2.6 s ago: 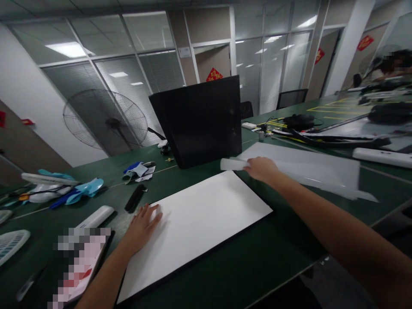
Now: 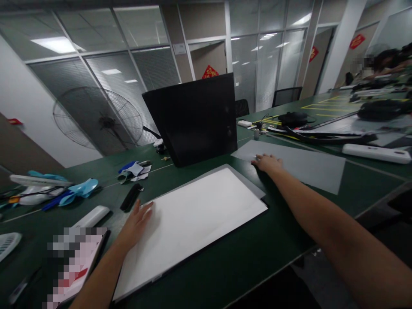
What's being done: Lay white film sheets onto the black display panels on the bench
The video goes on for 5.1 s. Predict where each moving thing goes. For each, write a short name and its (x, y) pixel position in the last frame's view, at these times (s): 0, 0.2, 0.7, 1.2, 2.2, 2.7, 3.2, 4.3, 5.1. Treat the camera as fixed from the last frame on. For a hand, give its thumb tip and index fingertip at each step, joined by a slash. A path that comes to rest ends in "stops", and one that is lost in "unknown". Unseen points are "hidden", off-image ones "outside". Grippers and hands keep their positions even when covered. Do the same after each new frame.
opaque white sheet: (193, 223) (193, 223) (193, 223) (193, 223) (193, 223) (193, 223) (193, 223) (193, 223) (199, 218)
translucent film sheet: (293, 163) (292, 167) (206, 207) (191, 218) (189, 217) (187, 219) (192, 220) (184, 218) (189, 219)
right hand: (253, 160)/(257, 158) (252, 160)/(257, 162) (193, 237)/(192, 213) (226, 179)/(232, 169) (202, 263)/(185, 249) (217, 187)/(218, 177) (225, 177)/(227, 169) (226, 258)/(191, 222) (219, 202)/(208, 185)

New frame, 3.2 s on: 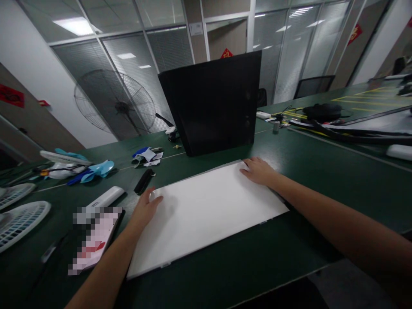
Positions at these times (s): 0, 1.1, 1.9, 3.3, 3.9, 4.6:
opaque white sheet: (206, 213) (206, 213) (213, 210) stops
right hand: (241, 170)/(243, 162) (243, 257)/(205, 213) (235, 196)/(223, 177) (240, 176)/(237, 165) (238, 178)/(235, 166) (241, 168)/(239, 164)

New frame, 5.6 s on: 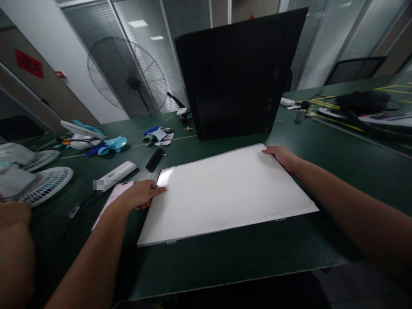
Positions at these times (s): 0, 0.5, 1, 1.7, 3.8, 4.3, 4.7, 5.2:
black display panel: hidden hidden hidden hidden (237, 173) (195, 200) (223, 220) (223, 220)
opaque white sheet: (222, 193) (243, 178) (258, 172) (255, 169) (347, 159) (347, 159) (345, 161) (376, 173)
translucent film sheet: (222, 193) (244, 176) (258, 171) (256, 168) hidden hidden hidden hidden
left hand: (167, 188)/(156, 195) (176, 197)/(178, 173) (179, 188)/(193, 179) (184, 193)/(196, 182) (165, 172)/(167, 174) (173, 180)/(172, 170) (177, 182)/(169, 171) (180, 182)/(175, 170)

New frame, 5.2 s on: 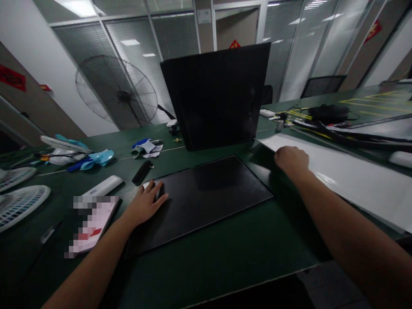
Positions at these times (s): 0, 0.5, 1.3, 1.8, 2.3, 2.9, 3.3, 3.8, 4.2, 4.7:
opaque white sheet: (338, 176) (336, 172) (200, 192) (198, 198) (197, 200) (200, 198) stops
translucent film sheet: hidden hidden (326, 175) (326, 175) (326, 175) (326, 175) (327, 175) (331, 176) (236, 183) (226, 203)
left hand: (166, 195)/(162, 183) (162, 192)/(160, 185) (163, 194)/(155, 181) (158, 195)/(154, 185) (158, 196)/(153, 187) (157, 195)/(148, 195) (156, 190)/(149, 192) stops
right hand: (279, 154)/(281, 156) (279, 141)/(278, 141) (215, 212)/(206, 196) (233, 178)/(234, 170) (236, 176)/(234, 168) (246, 167)/(249, 161) (273, 158)/(286, 154) (274, 157)/(278, 157) (219, 195)/(215, 173) (224, 188)/(224, 183)

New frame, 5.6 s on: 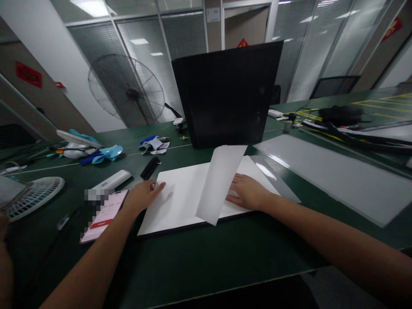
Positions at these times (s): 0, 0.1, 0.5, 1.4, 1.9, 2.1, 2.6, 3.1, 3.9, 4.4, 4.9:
translucent film sheet: (235, 182) (231, 182) (205, 190) (208, 193) (208, 192) (208, 192) (209, 193) (209, 193) hidden hidden hidden
translucent film sheet: (336, 173) (336, 173) (336, 173) (336, 173) (336, 173) (336, 173) (337, 173) (335, 172) (223, 191) (215, 192) (208, 193)
left hand: (165, 184)/(158, 188) (164, 183)/(157, 188) (160, 187)/(156, 190) (164, 187)/(166, 164) (179, 207)/(178, 196) (171, 208)/(172, 189) (170, 209)/(172, 190) (170, 210)/(172, 191) (168, 198)/(168, 178) (168, 203)/(168, 186) (168, 207)/(166, 188)
right hand: (223, 198)/(221, 189) (222, 201)/(219, 191) (221, 214)/(212, 194) (219, 217)/(209, 194) (219, 216)/(209, 194) (223, 203)/(214, 187) (274, 157)/(287, 149) (281, 157)/(283, 153) (214, 224)/(208, 203) (224, 197)/(221, 186) (224, 200)/(218, 182)

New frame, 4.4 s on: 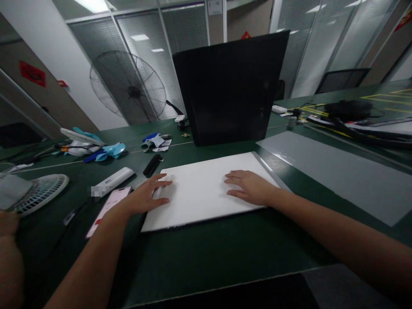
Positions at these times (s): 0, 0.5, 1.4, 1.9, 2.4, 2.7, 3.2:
translucent film sheet: (341, 170) (341, 170) (348, 170) (347, 170) (319, 177) (248, 178) (226, 183)
right hand: (227, 194)/(224, 183) (227, 197)/(221, 179) (284, 154)/(297, 151) (279, 155)/(294, 153) (268, 157)/(272, 156) (229, 190)/(228, 171) (222, 213)/(214, 193)

